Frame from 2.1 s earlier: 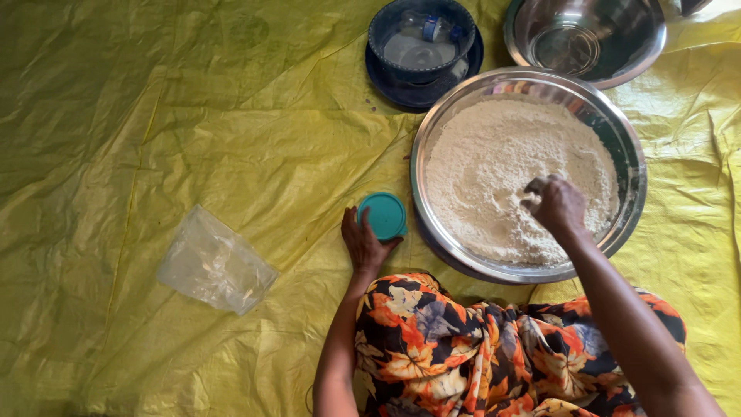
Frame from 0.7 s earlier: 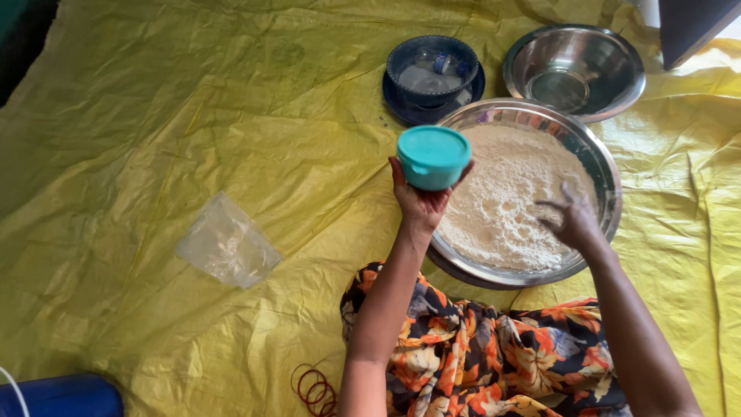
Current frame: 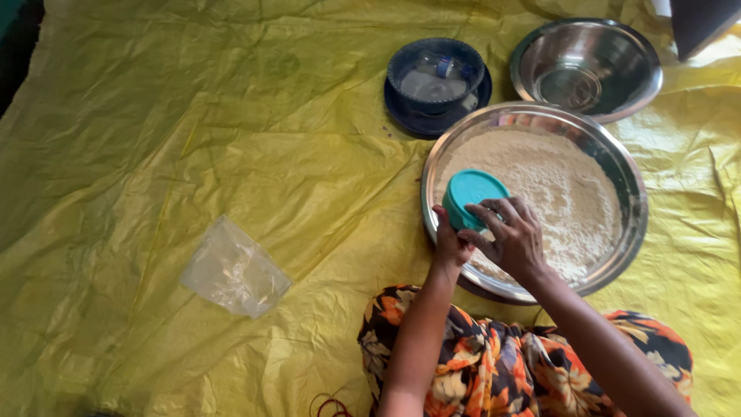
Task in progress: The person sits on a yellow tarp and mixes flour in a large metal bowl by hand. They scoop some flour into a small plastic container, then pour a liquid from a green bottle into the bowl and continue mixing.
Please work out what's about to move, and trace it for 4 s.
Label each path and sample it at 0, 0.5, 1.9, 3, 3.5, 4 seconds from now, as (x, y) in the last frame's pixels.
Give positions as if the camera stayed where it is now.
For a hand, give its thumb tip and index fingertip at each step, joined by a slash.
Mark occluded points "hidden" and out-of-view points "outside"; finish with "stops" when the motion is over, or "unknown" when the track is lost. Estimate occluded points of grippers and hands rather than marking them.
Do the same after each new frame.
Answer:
small teal plastic container: (472, 205) (478, 209) (485, 212) (492, 210) (475, 214) (480, 214)
round teal lid: (478, 195) (479, 203) (492, 206) (682, 189) (647, 260) (647, 260)
left hand: (432, 206)/(470, 199) (446, 211)/(469, 206) (459, 215)/(477, 211) (441, 225)/(473, 190) (431, 212)/(465, 202) (449, 211)/(466, 203)
right hand: (464, 234)/(473, 207) (461, 227)/(467, 213) (475, 217)/(477, 207) outside/(724, 184) (656, 235)/(733, 251) (489, 224)/(498, 208)

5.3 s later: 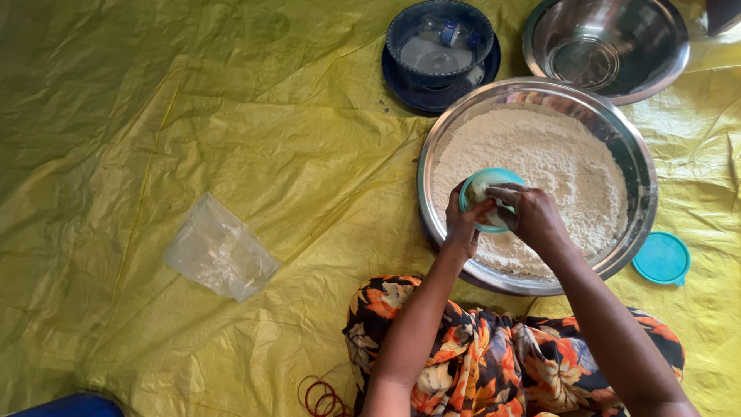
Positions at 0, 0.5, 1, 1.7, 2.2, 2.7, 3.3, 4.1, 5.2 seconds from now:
small teal plastic container: (492, 200) (495, 208) (490, 210) (496, 216) (498, 213) (478, 200) (425, 176) (425, 175) (479, 205)
left hand: (493, 202)/(475, 187) (487, 213)/(475, 191) (477, 211)/(471, 195) (483, 204)/(474, 194) (487, 205)/(473, 191) (464, 195)/(451, 185) (415, 179)/(401, 174) (415, 180)/(402, 175) (473, 203)/(459, 182)
right hand: (501, 208)/(489, 195) (501, 204)/(486, 194) (503, 209)/(501, 214) (503, 205)/(501, 201) (520, 200)/(513, 198) (541, 198)/(535, 193) (524, 249)/(516, 243) (622, 196)/(618, 200) (542, 199)/(534, 192)

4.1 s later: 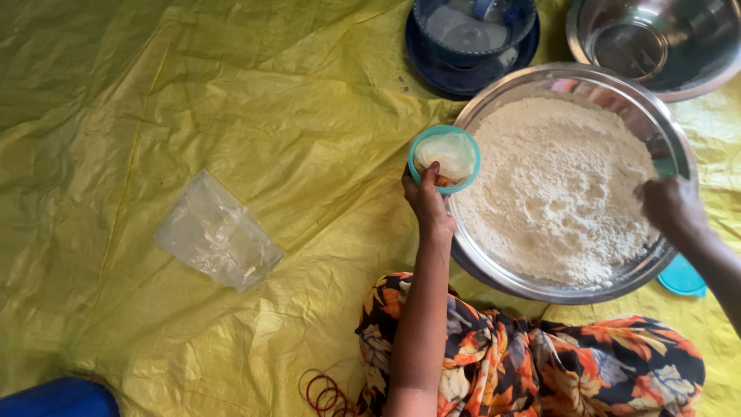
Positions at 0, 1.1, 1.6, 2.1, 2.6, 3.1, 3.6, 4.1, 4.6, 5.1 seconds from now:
small teal plastic container: (445, 160) (501, 196) (513, 218) (521, 223) (462, 173) (443, 162) (435, 160) stops
left hand: (434, 165)/(417, 158) (495, 194)/(481, 170) (503, 207)/(499, 195) (512, 205)/(506, 197) (445, 171)/(439, 166) (422, 166)/(421, 161) (414, 165)/(415, 158) (418, 168)/(415, 165) (412, 165)/(419, 160) (414, 167)/(421, 160)
right hand: (645, 192)/(639, 194) (569, 194)/(562, 186) (531, 225)/(531, 226) (526, 218)/(521, 212) (548, 219)/(544, 211) (654, 203)/(650, 206) (580, 207)/(576, 203) (574, 204)/(566, 199) (489, 218)/(495, 220) (627, 122)/(603, 108)

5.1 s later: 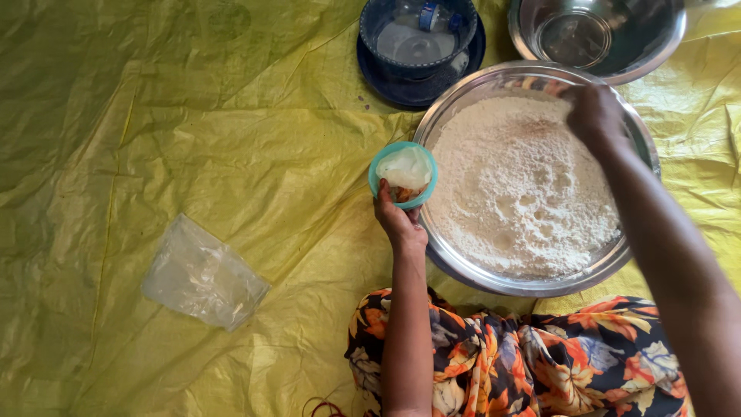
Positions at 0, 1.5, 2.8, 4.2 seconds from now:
small teal plastic container: (403, 175) (493, 221) (400, 184) (421, 197)
left hand: (381, 184)/(389, 175) (475, 188)/(474, 182) (366, 193)/(370, 180) (390, 189)/(394, 184)
right hand: (583, 106)/(558, 96) (499, 192)/(500, 197) (581, 172)/(572, 171) (532, 181)/(536, 166)

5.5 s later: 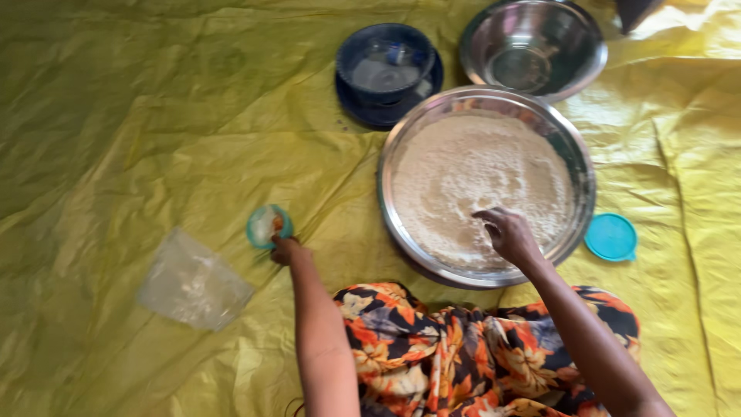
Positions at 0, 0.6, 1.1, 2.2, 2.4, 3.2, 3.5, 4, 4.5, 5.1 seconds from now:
round teal lid: (610, 236) (610, 236) (650, 222) (446, 192) (309, 191) (268, 231) (269, 224) stops
left hand: (268, 233)/(275, 246) (304, 210)/(269, 207) (388, 187)/(356, 172) (435, 175)/(433, 171) (326, 200)/(320, 199) (288, 236)/(283, 226) (386, 177)/(362, 163) (407, 182)/(380, 172) (396, 172)/(378, 165) (394, 172)/(377, 165)
right hand: (480, 230)/(474, 210) (588, 232)/(634, 231) (657, 205)/(664, 208) (502, 190)/(511, 176) (537, 190)/(541, 171) (578, 196)/(590, 182) (548, 199)/(560, 186) (531, 194)/(567, 176) (504, 149)/(527, 140) (466, 235)/(457, 216)

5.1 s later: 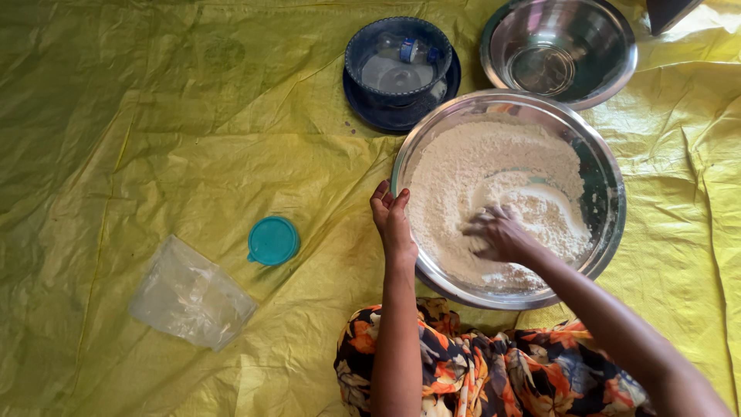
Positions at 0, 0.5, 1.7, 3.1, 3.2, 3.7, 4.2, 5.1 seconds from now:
right hand: (473, 254)/(464, 233) (510, 196)/(498, 180) (483, 258)/(475, 243) (509, 255)/(490, 235) (524, 239)/(506, 223) (461, 226)/(454, 210) (524, 183)/(530, 165) (480, 247)/(468, 231)

